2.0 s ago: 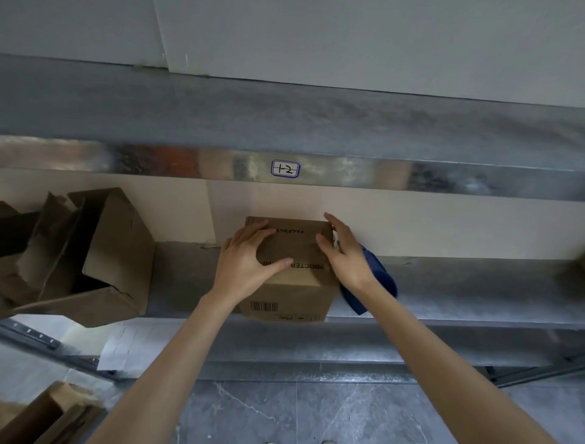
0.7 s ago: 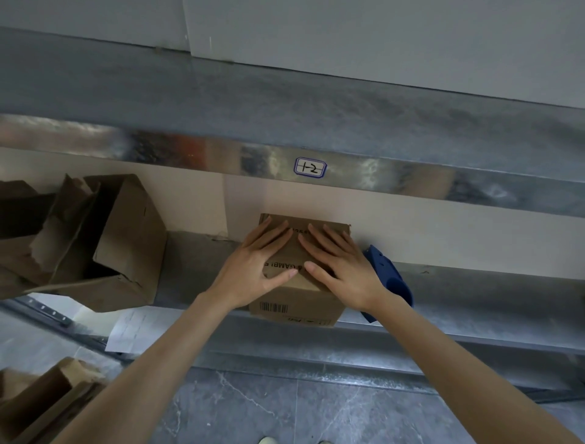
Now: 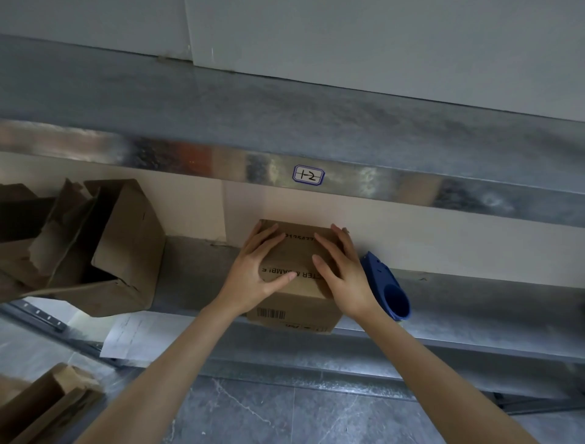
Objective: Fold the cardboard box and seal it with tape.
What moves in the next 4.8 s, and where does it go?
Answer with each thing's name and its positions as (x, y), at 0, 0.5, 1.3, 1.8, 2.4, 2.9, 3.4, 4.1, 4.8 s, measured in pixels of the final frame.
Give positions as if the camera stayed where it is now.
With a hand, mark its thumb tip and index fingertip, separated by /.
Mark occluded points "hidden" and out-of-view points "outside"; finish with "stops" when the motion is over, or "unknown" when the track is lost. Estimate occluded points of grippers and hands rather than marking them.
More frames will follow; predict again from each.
small printed cardboard box: (296, 275) (295, 273) (275, 273) (283, 274) (343, 302) (403, 330) (401, 326) (396, 346) (404, 393)
blue tape dispenser: (387, 287) (387, 287) (387, 287) (387, 287) (387, 287) (387, 287) (381, 291) (379, 291) (420, 278)
left hand: (294, 272)/(283, 233) (294, 271)/(286, 237) (295, 274)/(293, 248) (296, 284)/(285, 240) (268, 268)/(249, 246) (286, 274)/(261, 249) (288, 281)/(258, 249) (321, 309)/(279, 265) (313, 309)/(281, 265)
right hand: (315, 256)/(314, 235) (312, 261)/(315, 236) (307, 268)/(299, 252) (327, 247)/(326, 223) (342, 263)/(340, 242) (371, 263)/(359, 252) (364, 304)/(363, 268) (369, 296)/(364, 260) (405, 272)/(413, 239)

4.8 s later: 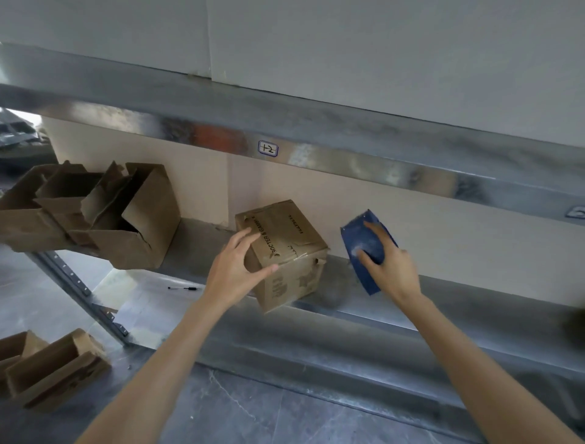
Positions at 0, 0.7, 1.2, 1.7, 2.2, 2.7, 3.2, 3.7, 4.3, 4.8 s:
small printed cardboard box: (283, 253) (260, 252) (260, 252) (260, 252) (260, 252) (260, 252) (257, 262) (257, 265) (265, 256) (263, 247)
blue tape dispenser: (367, 250) (293, 275) (292, 286) (339, 272) (361, 280) (361, 282) (352, 282) stops
left hand: (278, 265)/(260, 232) (253, 254)/(274, 240) (255, 259)/(270, 257) (217, 243)/(220, 247) (251, 268)/(248, 268) (258, 269)/(256, 266) (257, 266)/(258, 251) (254, 263)/(248, 248) (260, 266)/(264, 253) (266, 279)/(264, 253)
right hand: (360, 248)/(369, 222) (295, 286)/(274, 257) (290, 299)/(273, 261) (338, 282)/(317, 249) (355, 288)/(336, 257) (355, 290)/(337, 259) (350, 289)/(333, 257) stops

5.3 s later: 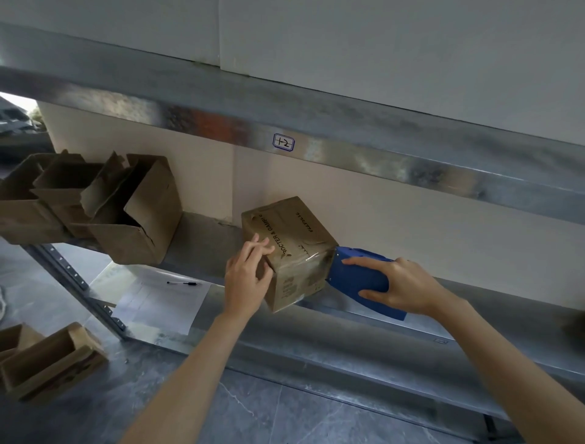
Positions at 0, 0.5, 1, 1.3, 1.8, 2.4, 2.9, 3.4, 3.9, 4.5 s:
blue tape dispenser: (367, 281) (369, 277) (344, 279) (349, 277) (393, 280) (354, 273) (347, 263) (353, 268) (350, 268) (364, 261)
left hand: (266, 265)/(271, 253) (296, 280)/(275, 246) (263, 278)/(261, 240) (264, 278)/(261, 240) (266, 275)/(263, 237) (266, 276)/(262, 239) (268, 275)/(262, 237) (268, 274)/(262, 238) (267, 275)/(262, 238) (269, 264)/(261, 236)
right hand: (360, 289)/(346, 256) (362, 285)/(347, 252) (338, 293)/(317, 263) (349, 287)/(325, 257) (385, 291)/(365, 259) (342, 275)/(328, 243) (339, 270)/(338, 237) (346, 278)/(345, 243) (345, 273)/(352, 238) (297, 263)/(298, 236)

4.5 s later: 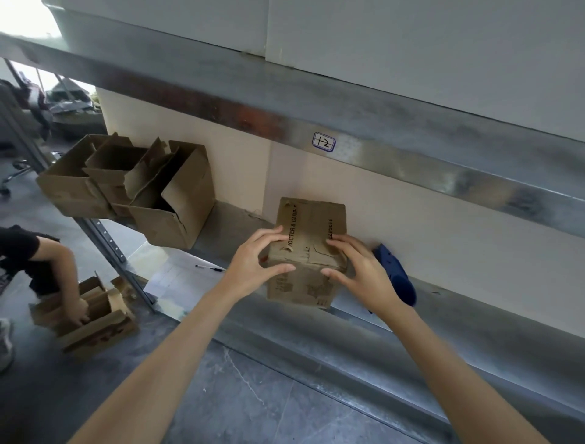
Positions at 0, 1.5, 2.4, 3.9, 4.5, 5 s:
left hand: (294, 265)/(289, 235) (277, 247)/(289, 236) (270, 252)/(291, 238) (301, 260)/(288, 236) (287, 260)/(278, 234) (271, 243)/(259, 221)
right hand: (323, 268)/(327, 239) (329, 252)/(328, 244) (345, 261)/(334, 243) (316, 260)/(329, 244) (317, 270)/(321, 246) (300, 275)/(300, 245)

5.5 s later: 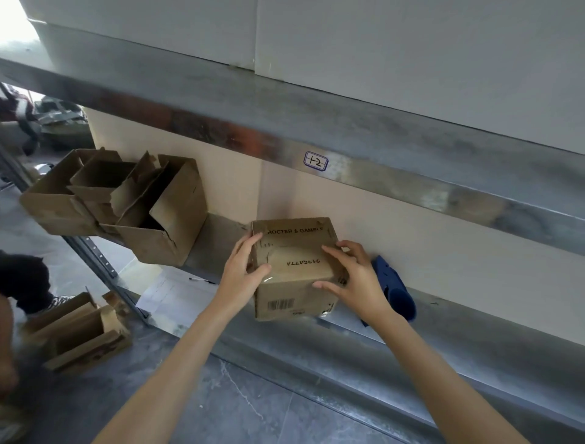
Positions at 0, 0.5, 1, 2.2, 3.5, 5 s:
small printed cardboard box: (295, 267) (304, 263) (307, 264) (301, 259) (331, 273) (330, 298)
blue tape dispenser: (393, 289) (393, 289) (393, 289) (393, 289) (386, 294) (425, 298)
left hand: (270, 263)/(263, 232) (289, 264)/(277, 230) (291, 261)/(272, 227) (278, 257)/(263, 235) (296, 262)/(280, 232) (298, 270)/(292, 247)
right hand: (314, 282)/(324, 244) (317, 289)/(324, 252) (326, 265)/(327, 248) (335, 252)/(337, 235) (375, 288)/(384, 267) (408, 274)/(406, 245)

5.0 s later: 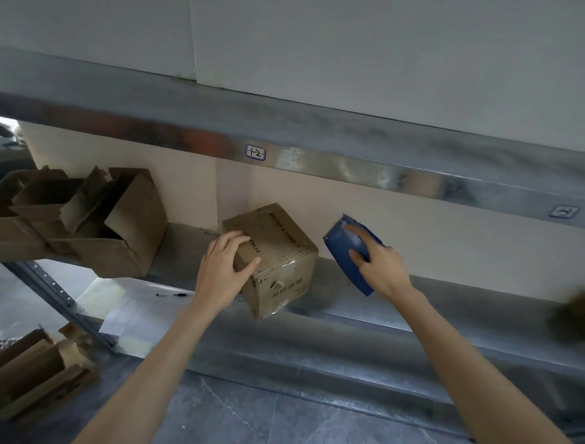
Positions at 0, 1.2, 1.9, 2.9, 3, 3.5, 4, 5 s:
small printed cardboard box: (272, 259) (256, 279) (256, 279) (256, 279) (256, 279) (256, 279) (262, 267) (266, 261)
blue tape dispenser: (352, 252) (265, 329) (351, 306) (357, 321) (355, 316) (343, 305) (341, 291) (350, 279)
left hand: (257, 258)/(249, 238) (245, 261)/(254, 258) (218, 261)/(220, 261) (243, 277)/(239, 277) (245, 277)/(241, 277) (249, 274)/(245, 272) (258, 275)/(262, 261) (287, 291)/(262, 259)
right hand: (355, 248)/(350, 224) (285, 306)/(267, 264) (340, 292)/(322, 253) (349, 298)/(335, 261) (349, 298)/(335, 260) (345, 298)/(332, 261) (344, 295)/(330, 259) (351, 287)/(336, 252)

